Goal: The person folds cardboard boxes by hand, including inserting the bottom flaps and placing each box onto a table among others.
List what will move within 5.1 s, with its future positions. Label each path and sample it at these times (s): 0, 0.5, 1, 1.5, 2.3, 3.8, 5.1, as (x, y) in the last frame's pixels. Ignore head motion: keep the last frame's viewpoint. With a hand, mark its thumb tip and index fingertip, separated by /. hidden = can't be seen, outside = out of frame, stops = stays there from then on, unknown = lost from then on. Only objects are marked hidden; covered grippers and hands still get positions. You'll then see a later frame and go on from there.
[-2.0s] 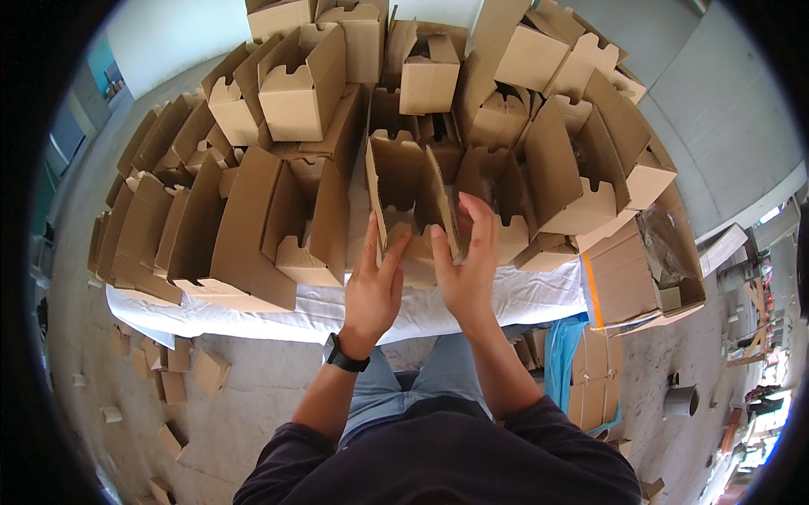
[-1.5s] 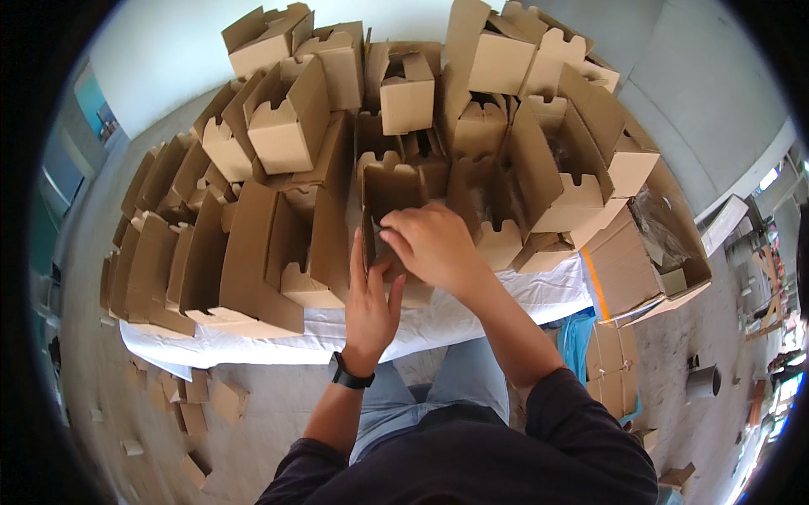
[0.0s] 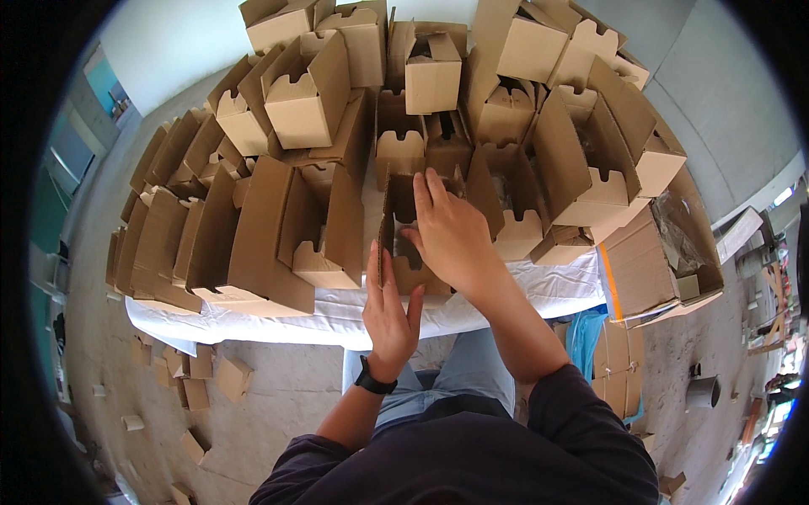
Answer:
small brown cardboard box with notched flaps: (418, 237) (419, 239) (418, 240) (419, 236) (405, 243) (398, 245) (395, 244)
left hand: (416, 285)/(386, 251) (416, 286)/(385, 252) (416, 283)/(389, 247) (431, 287)/(409, 251) (410, 311)/(404, 308) (388, 293)/(388, 289) (398, 291)/(349, 241)
right hand: (409, 232)/(422, 178) (414, 235)/(423, 218) (439, 235)/(436, 205) (462, 269)/(464, 236) (452, 245)/(447, 222) (389, 194)/(374, 177) (412, 250)/(403, 229)

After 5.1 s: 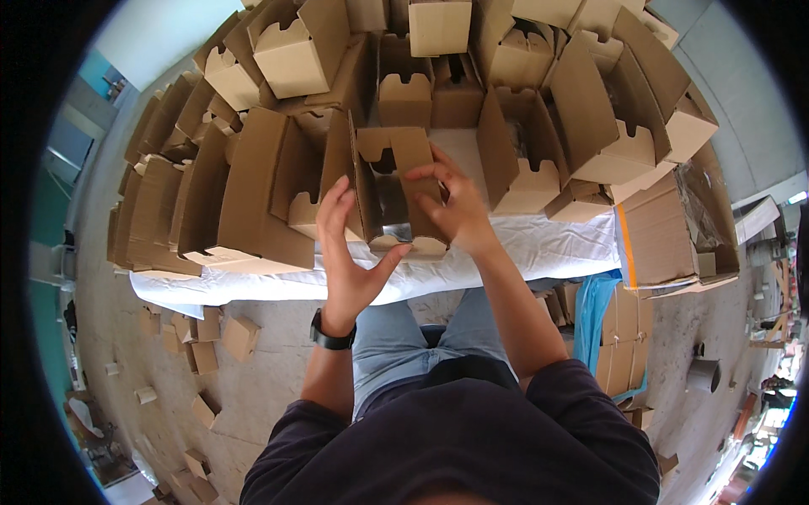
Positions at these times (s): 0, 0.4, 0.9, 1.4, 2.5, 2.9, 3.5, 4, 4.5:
left hand: (402, 243)/(346, 189) (411, 240)/(349, 189) (415, 245)/(363, 195) (406, 243)/(361, 199) (405, 247)/(392, 203) (407, 252)/(396, 213) (408, 247)/(392, 209) (410, 258)/(395, 212) (403, 264)/(388, 209)
right hand: (418, 198)/(409, 176) (427, 176)/(412, 170) (436, 233)/(421, 185) (419, 230)/(416, 186) (425, 225)/(422, 190) (446, 202)/(441, 174) (432, 221)/(433, 193) (427, 231)/(422, 216) (434, 238)/(446, 192)

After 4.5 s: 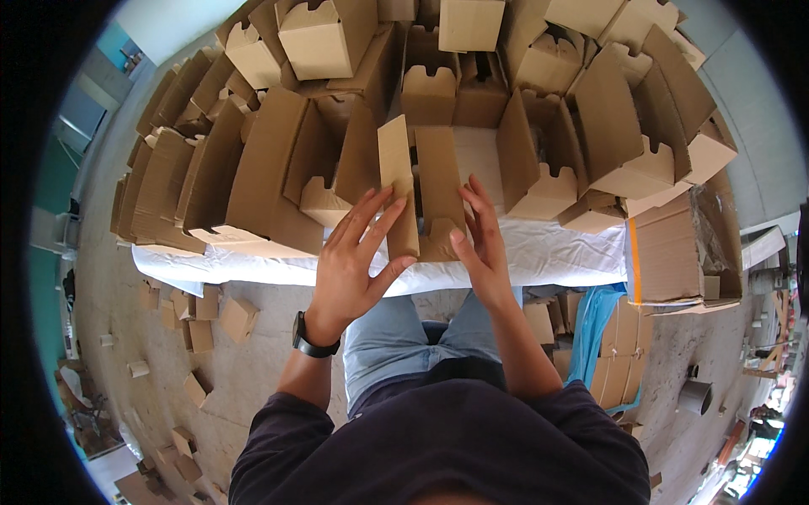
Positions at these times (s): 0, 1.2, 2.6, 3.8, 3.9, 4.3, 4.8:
small brown cardboard box with notched flaps: (421, 191) (423, 190) (420, 192) (419, 189) (434, 175) (442, 183) (443, 183)
left hand: (414, 258)/(404, 201) (406, 255)/(387, 196) (415, 253)/(411, 224) (403, 255)/(374, 197) (404, 252)/(373, 193) (422, 266)/(397, 207) (426, 271)/(399, 209)
right hand: (447, 235)/(463, 189) (434, 259)/(455, 200) (449, 225)/(460, 180) (449, 225)/(458, 185) (453, 231)/(470, 185) (459, 250)/(472, 200) (458, 250)/(471, 200)

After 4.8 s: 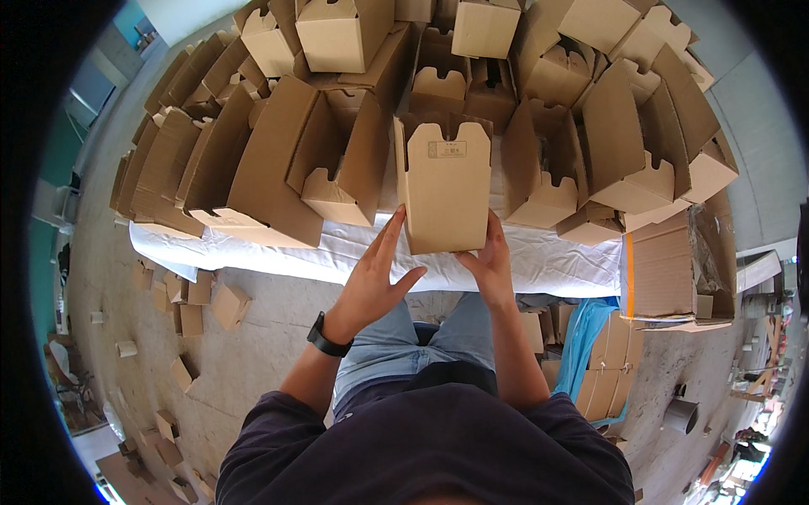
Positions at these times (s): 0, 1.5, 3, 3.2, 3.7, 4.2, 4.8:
small brown cardboard box with notched flaps: (445, 186) (411, 200) (434, 225) (452, 220) (446, 213) (445, 218) (433, 183)
left hand: (421, 271)/(400, 207) (402, 283)/(364, 245) (407, 301)/(379, 258) (403, 294)/(383, 250) (396, 291)/(375, 246) (401, 293)/(373, 246) (391, 236)/(387, 199)
right hand: (455, 253)/(472, 204) (467, 245)/(440, 217) (459, 262)/(459, 253) (459, 267)/(462, 256) (489, 255)/(488, 236) (478, 257)/(479, 246) (491, 234)/(481, 209)

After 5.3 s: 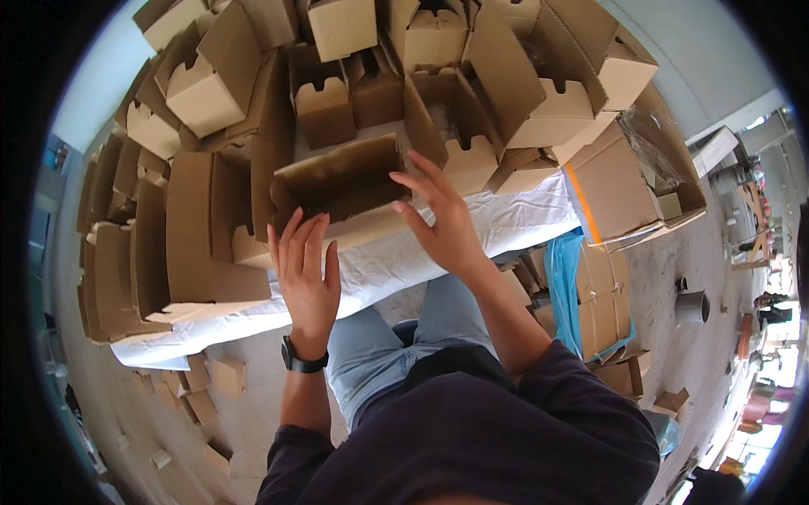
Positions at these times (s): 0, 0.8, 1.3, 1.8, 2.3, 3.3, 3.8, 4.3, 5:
small brown cardboard box with notched flaps: (344, 193) (348, 204) (357, 213) (356, 216) (348, 223) (346, 230) (337, 237) (352, 211) (342, 228)
left hand: (328, 243)/(325, 215) (312, 241)/(316, 234) (359, 279)/(317, 250) (398, 301)/(325, 250) (387, 300)/(319, 251) (382, 308)/(312, 259) (341, 304)/(306, 265) (361, 299)/(321, 254) (333, 259)/(301, 219)
right hand: (401, 207)/(398, 176) (420, 237)/(414, 217) (428, 227)/(438, 183) (404, 262)/(412, 212) (387, 278)/(394, 222) (393, 254)/(394, 218) (391, 264)/(392, 231) (407, 184)/(395, 170) (397, 235)/(405, 209)

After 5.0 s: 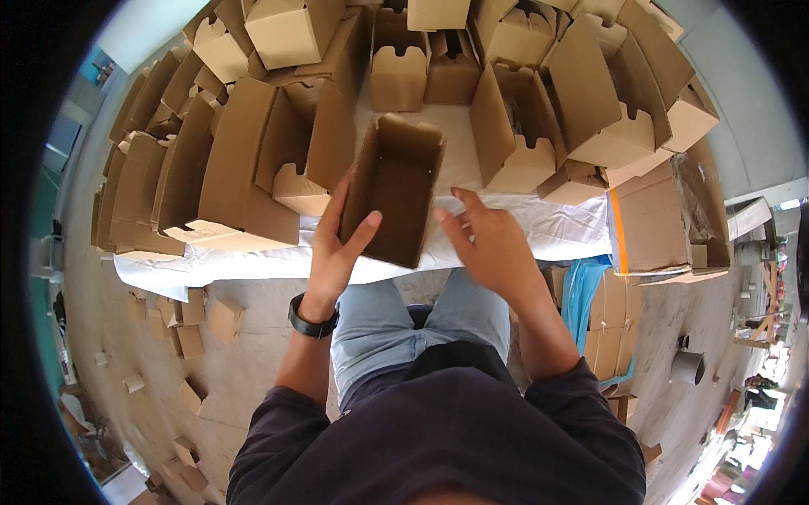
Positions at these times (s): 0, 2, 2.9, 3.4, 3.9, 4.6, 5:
small brown cardboard box with notched flaps: (394, 191) (415, 184) (411, 192) (411, 193) (408, 194) stops
left hand: (379, 219)/(354, 172) (369, 221)/(341, 200) (370, 206)/(345, 193) (367, 208)/(344, 196) (367, 207)/(344, 193) (365, 221)/(336, 194) (349, 211)/(338, 192)
right hand: (447, 211)/(459, 189) (474, 206)/(479, 209) (465, 203)/(515, 178) (455, 213)/(484, 179) (444, 217)/(454, 181) (453, 208)/(467, 173) (456, 205)/(461, 144)

